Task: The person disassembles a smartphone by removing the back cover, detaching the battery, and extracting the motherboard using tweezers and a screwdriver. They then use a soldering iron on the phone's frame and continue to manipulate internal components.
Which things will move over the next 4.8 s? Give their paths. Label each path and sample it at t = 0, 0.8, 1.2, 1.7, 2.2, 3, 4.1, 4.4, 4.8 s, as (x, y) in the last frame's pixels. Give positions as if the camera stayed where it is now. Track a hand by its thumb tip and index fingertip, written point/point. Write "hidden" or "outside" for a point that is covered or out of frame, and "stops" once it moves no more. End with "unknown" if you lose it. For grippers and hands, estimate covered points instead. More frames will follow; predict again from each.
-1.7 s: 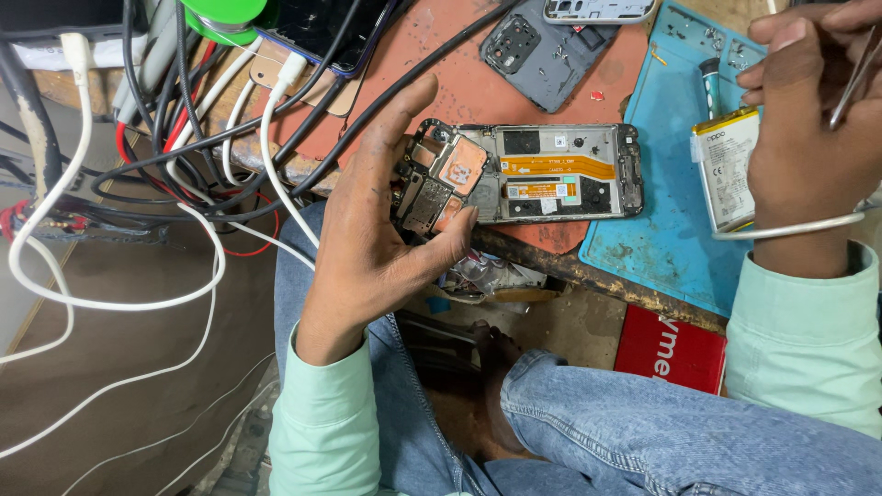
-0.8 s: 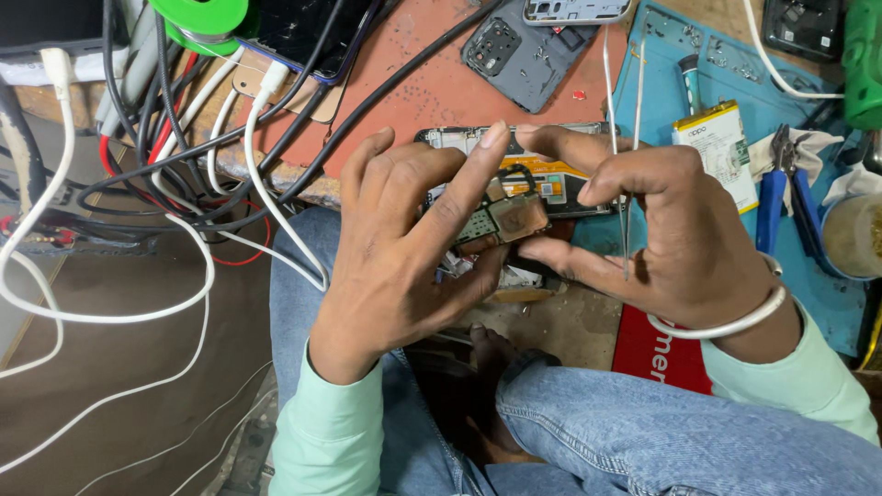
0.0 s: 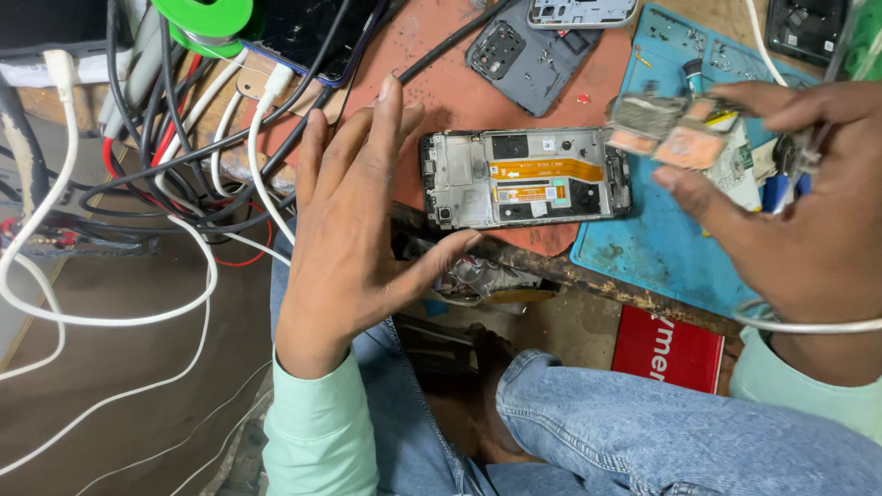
phone frame with orange flex cable: (525, 176) (545, 178) (520, 175) (512, 166) (510, 162) hidden (517, 155) (517, 152) (536, 159)
motherboard with copper shields: (668, 131) (706, 135) stops
curved metal tweezers: (816, 131) (783, 198) (688, 214) (667, 205) (637, 248) (587, 264) (673, 224) (670, 215) (684, 220)
left hand: (472, 237)/(383, 84) (485, 216)/(448, 167) (472, 195)/(439, 153) (473, 181)/(435, 143) (473, 171)/(437, 137) unknown
right hand: (674, 172)/(779, 123) (768, 220)/(773, 145) (615, 215)/(605, 167) (597, 194)/(593, 164) (568, 216)/(578, 183) (525, 230)/(541, 195) (592, 196)/(597, 168) (598, 178)/(611, 151) (617, 178)/(641, 143)

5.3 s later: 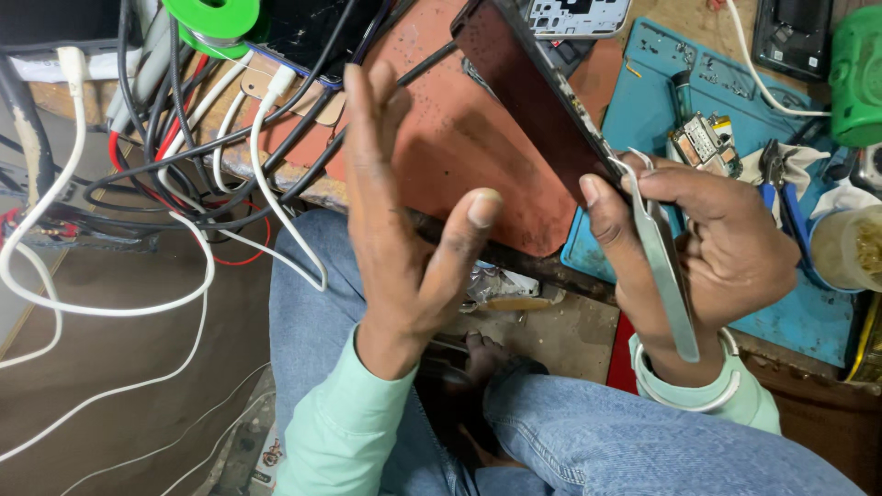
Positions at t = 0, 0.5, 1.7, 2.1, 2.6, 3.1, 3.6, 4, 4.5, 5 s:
phone frame with orange flex cable: (544, 103) (510, 167) (527, 178) (523, 169) (513, 164) (517, 169) stops
curved metal tweezers: (659, 259) (667, 245) (642, 256) (616, 252) (586, 252) (610, 257) (583, 255) (608, 244) (610, 245) (598, 242)
left hand: (498, 191)/(355, 83) (507, 184)/(468, 74) (542, 218)/(495, 108) (534, 202)/(489, 103) (520, 197)/(479, 102) (526, 209)/(484, 102) (517, 207)/(480, 98) stops
right hand: (597, 188)/(640, 171) (666, 226)/(638, 180) (590, 228)/(607, 211) (570, 231)/(590, 206) (548, 253)/(565, 219) (567, 238)/(590, 211) (544, 253)/(566, 221) (569, 236)/(595, 202) (593, 248)/(604, 198) (559, 240)/(584, 205)

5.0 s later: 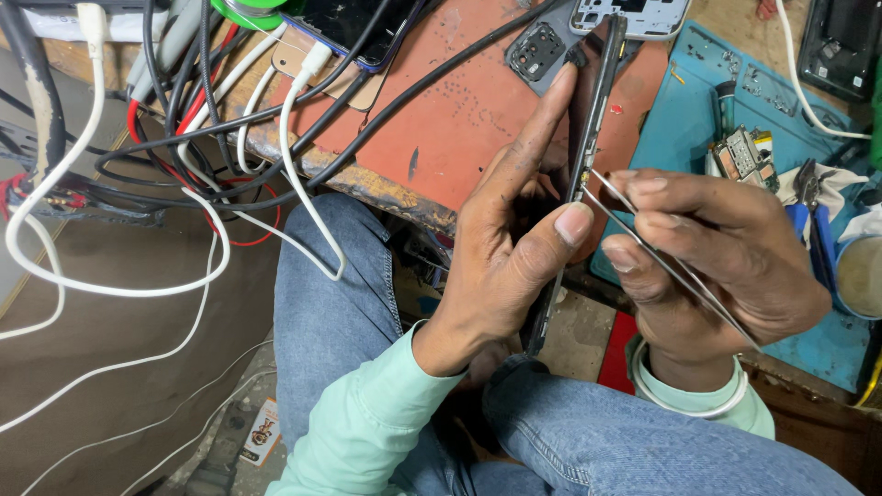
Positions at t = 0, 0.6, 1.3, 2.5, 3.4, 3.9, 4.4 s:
phone frame with orange flex cable: (579, 179) (589, 184) (591, 190) (519, 176) (520, 174) (529, 176) (528, 177)
curved metal tweezers: (668, 262) (688, 281) (758, 268) (715, 159) (801, 25) (788, 75) (639, 189)
left hand: (585, 215)/(551, 99) (592, 221)/(565, 103) (599, 222)/(578, 106) (509, 190)/(512, 74) (515, 187)/(514, 68) (531, 218)/(504, 78) (527, 221)/(507, 75)
right hand: (620, 255)/(658, 221) (645, 278)/(653, 249) (673, 236)/(711, 219) (661, 128)/(657, 116) outside/(786, 20) (723, 168)/(714, 171) (693, 205)/(722, 184)

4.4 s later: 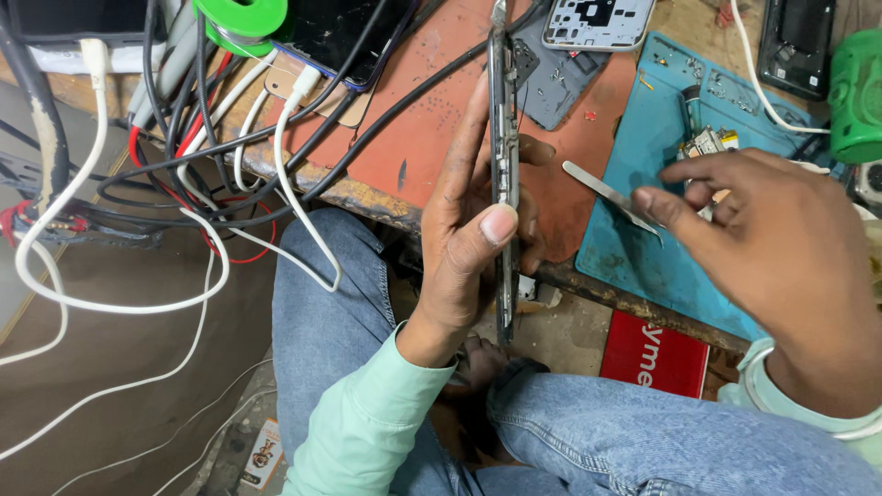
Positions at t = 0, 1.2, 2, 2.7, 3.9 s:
phone frame with orange flex cable: (506, 179) (503, 163) (468, 148) (492, 192) (491, 215)
green electric tool with metal rod: (857, 96) hidden (779, 226) outside (771, 303)
left hand: (505, 218)/(483, 88) (496, 191)/(494, 75) (482, 142)/(479, 73) (506, 158)/(486, 79) (498, 230)/(429, 69)
right hand: (664, 200)/(690, 179) (804, 154)/(823, 136) (741, 285)/(724, 211) (819, 301)/(768, 179) (727, 347)/(722, 241)

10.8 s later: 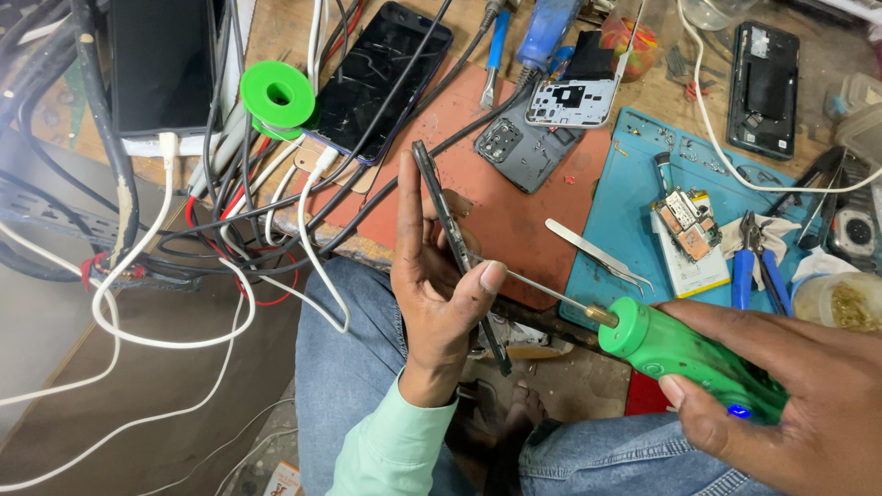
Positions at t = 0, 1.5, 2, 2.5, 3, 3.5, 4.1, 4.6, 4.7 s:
phone frame with orange flex cable: (460, 254) (450, 256) (456, 256) (463, 254) (486, 259) (499, 262) (490, 256) (447, 246) (443, 244)
green electric tool with metal rod: (677, 355) (672, 360) (673, 354) (667, 355) (669, 356) (669, 352) (664, 361) (723, 305) (720, 309)
left hand: (498, 267)/(407, 162) (485, 272)/(413, 161) (494, 275)/(424, 164) (468, 272)/(469, 165) (478, 272)/(506, 185) (493, 279)/(515, 193) (498, 286)/(488, 189) (361, 219)/(458, 164) (356, 219)/(449, 162)
right hand: (658, 388)/(670, 311) (658, 393)/(662, 313) (658, 392)/(666, 312) (656, 388)/(651, 310) (658, 389)/(654, 310) (655, 384)/(660, 304) (651, 390)/(651, 311) (720, 344)/(714, 272) (721, 346)/(714, 274)

